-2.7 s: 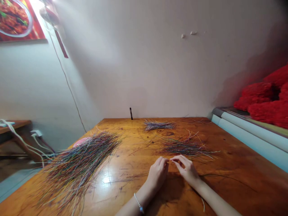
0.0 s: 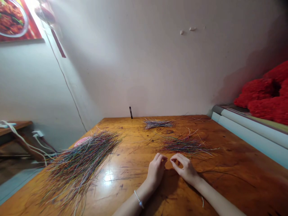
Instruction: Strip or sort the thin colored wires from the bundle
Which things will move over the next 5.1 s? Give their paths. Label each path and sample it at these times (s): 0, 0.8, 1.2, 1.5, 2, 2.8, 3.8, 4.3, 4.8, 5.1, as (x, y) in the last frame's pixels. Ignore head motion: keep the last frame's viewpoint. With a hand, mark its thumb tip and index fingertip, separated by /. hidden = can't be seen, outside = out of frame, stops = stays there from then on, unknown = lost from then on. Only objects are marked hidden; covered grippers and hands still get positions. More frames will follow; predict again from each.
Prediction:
left hand: (165, 160)/(168, 163) (166, 160)/(169, 161) (168, 161)/(169, 166) (168, 159)/(170, 157) (169, 161)/(172, 161) (168, 163)/(170, 160) (165, 166)/(169, 164) (163, 161)/(165, 164) stops

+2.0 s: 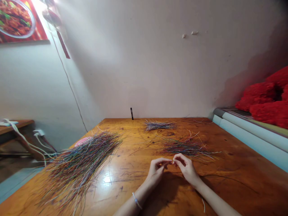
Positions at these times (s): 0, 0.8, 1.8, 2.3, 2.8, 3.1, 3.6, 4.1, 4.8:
thin colored wire: (173, 161) (172, 163) (171, 165) (168, 164) (167, 161) (166, 160) (165, 159) (166, 161) (167, 162)
left hand: (170, 163)/(173, 163) (169, 166)/(171, 163) (166, 168)/(170, 167) (164, 164)/(165, 166) (163, 162)/(164, 164) (162, 162)/(164, 164) (162, 160)/(163, 162) (164, 162)/(165, 164) (165, 163)/(167, 165)
right hand: (175, 160)/(174, 163) (176, 161)/(174, 164) (176, 165)/(173, 169) (174, 164)/(172, 167) (174, 161)/(172, 161) (175, 161)/(171, 160) (175, 160)/(169, 154) (175, 161)/(171, 156) (176, 164)/(169, 161)

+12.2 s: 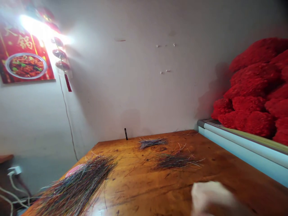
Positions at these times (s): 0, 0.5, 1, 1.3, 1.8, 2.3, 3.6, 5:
thin colored wire: hidden hidden (164, 168) (162, 169) (161, 169) (158, 167) (157, 165) hidden
right hand: (185, 200)/(181, 196) (168, 169)/(161, 163) (169, 170)/(167, 172) (165, 169)/(163, 171) (165, 171)/(162, 172) (165, 170)/(162, 170) (166, 167)/(163, 168) (162, 174)/(160, 172)

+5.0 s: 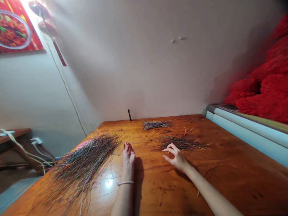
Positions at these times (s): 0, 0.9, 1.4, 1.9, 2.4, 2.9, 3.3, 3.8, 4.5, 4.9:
thin colored wire: hidden (163, 149) (164, 151) (164, 150) (160, 147) (163, 148) (165, 147) (170, 142) (163, 150) (165, 151)
left hand: (128, 145)/(126, 144) (161, 153)/(164, 149) (164, 154)/(166, 155) (165, 153)/(166, 152) (155, 146)/(155, 146) (132, 140)/(132, 142) (136, 140)/(135, 140) (144, 143)/(142, 140) (163, 154)/(162, 152) (164, 155)/(164, 152)
right hand: (165, 155)/(163, 153) (168, 151)/(165, 151) (167, 152)/(164, 152) (166, 152)/(163, 152) (167, 151)/(164, 149) (167, 152)/(163, 150) (169, 149)/(165, 148) (174, 145)/(171, 143) (165, 152)/(163, 151) (165, 151)/(164, 153)

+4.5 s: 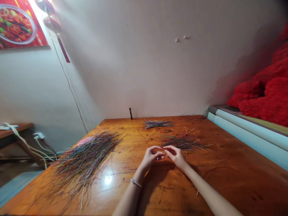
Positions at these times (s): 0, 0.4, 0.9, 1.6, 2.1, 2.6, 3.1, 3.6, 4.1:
left hand: (163, 153)/(163, 151) (165, 154)/(165, 151) (164, 153)/(164, 150) (164, 153)/(163, 152) (162, 151)/(161, 151) (164, 152)/(164, 154) (164, 154)/(164, 158) (163, 150)/(162, 153) (164, 152)/(164, 153)

